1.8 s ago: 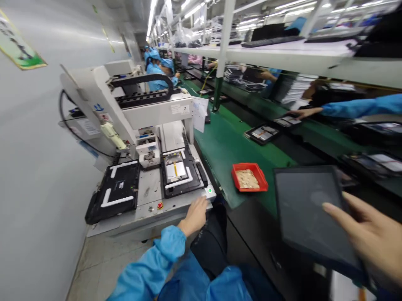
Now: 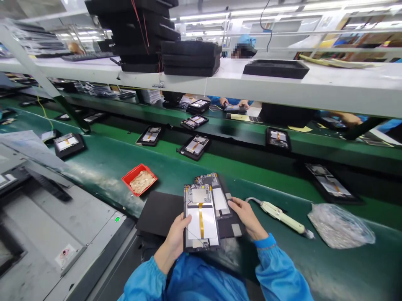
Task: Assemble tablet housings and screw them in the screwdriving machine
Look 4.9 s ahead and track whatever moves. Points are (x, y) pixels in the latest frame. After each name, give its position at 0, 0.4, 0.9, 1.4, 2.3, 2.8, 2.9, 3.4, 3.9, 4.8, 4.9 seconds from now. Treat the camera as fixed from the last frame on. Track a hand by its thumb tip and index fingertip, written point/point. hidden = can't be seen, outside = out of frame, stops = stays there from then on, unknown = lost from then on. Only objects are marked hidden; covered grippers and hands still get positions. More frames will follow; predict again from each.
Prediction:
open tablet with silver battery: (201, 217) (182, 208) (192, 206) (240, 170) stops
open tablet with silver battery: (215, 196) (215, 196) (215, 196) (215, 196) (216, 190) (189, 209) (184, 209) (178, 208) stops
black foam pad with gray patches: (222, 194) (224, 187) (243, 171) stops
black work mat: (163, 216) (163, 216) (163, 216) (163, 216) (170, 217) (154, 221) stops
small black antenna strip with wire: hidden hidden hidden hidden (182, 207) (161, 243) (157, 245) (169, 225) (171, 227) (170, 224) (174, 221)
left hand: (195, 214)/(196, 208) (175, 209)/(177, 201) (184, 204)/(183, 197) (183, 212)/(183, 205) (175, 222)/(176, 206) (167, 227)/(171, 231) (160, 223)/(166, 226) (162, 220)/(168, 221) (164, 232)/(170, 234) (159, 230)/(161, 234) (148, 212)/(150, 216)

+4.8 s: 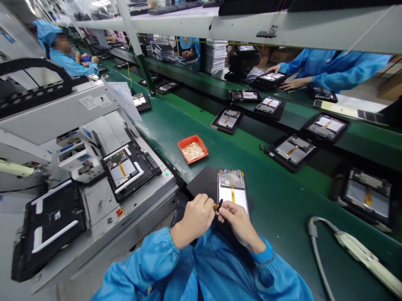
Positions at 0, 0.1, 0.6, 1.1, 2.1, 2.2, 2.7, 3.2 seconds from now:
open tablet with silver battery: (232, 191) (232, 191) (232, 191) (232, 191) (236, 197) (235, 196) (115, 202) (74, 219)
small black antenna strip with wire: (220, 204) (225, 203) (240, 217) (238, 218) (247, 218) (247, 215) hidden hidden
left hand: (209, 204)/(210, 208) (201, 184)/(202, 188) (194, 153)/(194, 154) (221, 228)/(234, 223) (219, 209)/(217, 201) (221, 206)/(220, 204) (116, 222)/(121, 218) (79, 239)/(87, 232)
right hand: (218, 207)/(221, 214) (224, 206)/(226, 212) (247, 223)/(241, 220) (242, 228)/(233, 223) (249, 212)/(250, 211) (251, 211)/(249, 209) (146, 196)/(149, 197) (104, 165)/(106, 158)

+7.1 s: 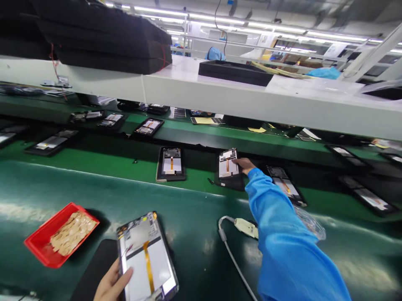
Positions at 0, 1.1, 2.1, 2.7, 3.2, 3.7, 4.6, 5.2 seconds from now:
open tablet with silver battery: (146, 261) (234, 175) (234, 175) (234, 175) (234, 175) hidden hidden hidden
open tablet with silver battery: (228, 163) (155, 249) (120, 269) stops
small black antenna strip with wire: hidden outside outside outside outside outside (135, 287) outside
left hand: (141, 255)/(137, 240) outside/(110, 300) outside outside outside outside (49, 234)/(58, 227) outside
right hand: (234, 154)/(234, 156) (156, 241)/(159, 223) outside outside outside outside (137, 292)/(140, 286) outside

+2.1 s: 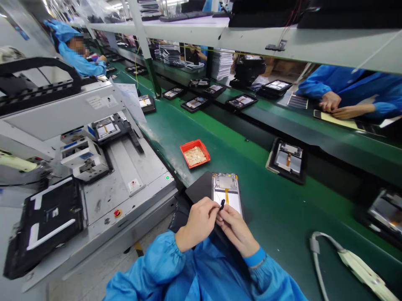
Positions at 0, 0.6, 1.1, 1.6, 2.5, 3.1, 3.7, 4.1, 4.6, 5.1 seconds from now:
open tablet with silver battery: (226, 196) (226, 196) (226, 196) (226, 196) (226, 196) (226, 196) (226, 196) (228, 200) (182, 185) (84, 216)
small black antenna strip with wire: (222, 205) (219, 205) (217, 206) (216, 207) (235, 214) (232, 220) (231, 221) hidden hidden hidden
left hand: (216, 208)/(222, 209) (214, 209)/(218, 211) (214, 210)/(215, 214) (214, 214)/(213, 217) (196, 153)/(197, 152) (209, 222)/(220, 220) (217, 233)/(227, 226) (223, 217)/(220, 212) (171, 203)/(174, 203) (85, 238)/(91, 234)
right hand: (220, 210)/(221, 213) (217, 211)/(217, 213) (216, 211)/(215, 211) (214, 212)/(214, 213) (238, 217)/(238, 216) (234, 228)/(228, 227) (243, 230)/(234, 219) (247, 224)/(241, 215) (198, 193)/(195, 188) (116, 168)/(116, 162)

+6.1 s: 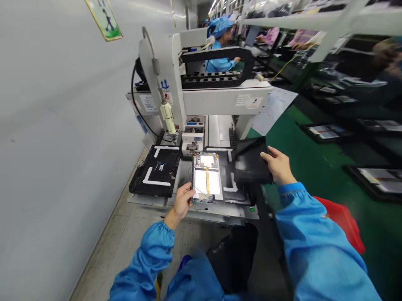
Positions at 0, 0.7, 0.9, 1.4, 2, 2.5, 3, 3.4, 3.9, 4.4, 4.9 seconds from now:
open tablet with silver battery: (262, 180) outside outside outside outside outside hidden hidden hidden hidden hidden
open tablet with silver battery: (207, 177) (220, 168) (221, 168) (226, 180) stops
left hand: (198, 188)/(197, 190) (211, 174)/(208, 176) (209, 176)/(210, 177) (251, 235)/(262, 230) outside outside unknown

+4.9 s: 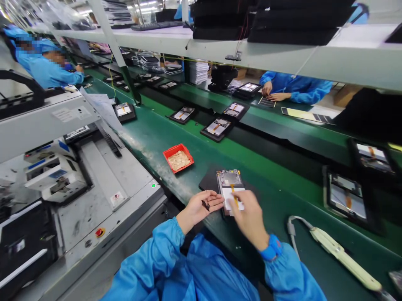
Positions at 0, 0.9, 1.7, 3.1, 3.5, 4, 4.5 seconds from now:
open tablet with silver battery: (232, 192) (232, 192) (232, 192) (232, 192) (232, 192) (239, 193) (133, 204)
small black antenna strip with wire: (205, 205) (220, 201) (217, 200) (242, 214) (243, 214) hidden hidden
left hand: (213, 192)/(216, 194) (216, 203)/(219, 206) (212, 201)/(218, 205) (231, 228)/(240, 218) (232, 230)/(240, 219) (240, 213)/(233, 211) (120, 228)/(125, 236)
right hand: (230, 200)/(229, 195) (219, 202)/(220, 207) (218, 202)/(216, 204) (250, 223)/(240, 218) (255, 225)/(242, 215) (259, 216)/(252, 210) (170, 179)/(168, 177)

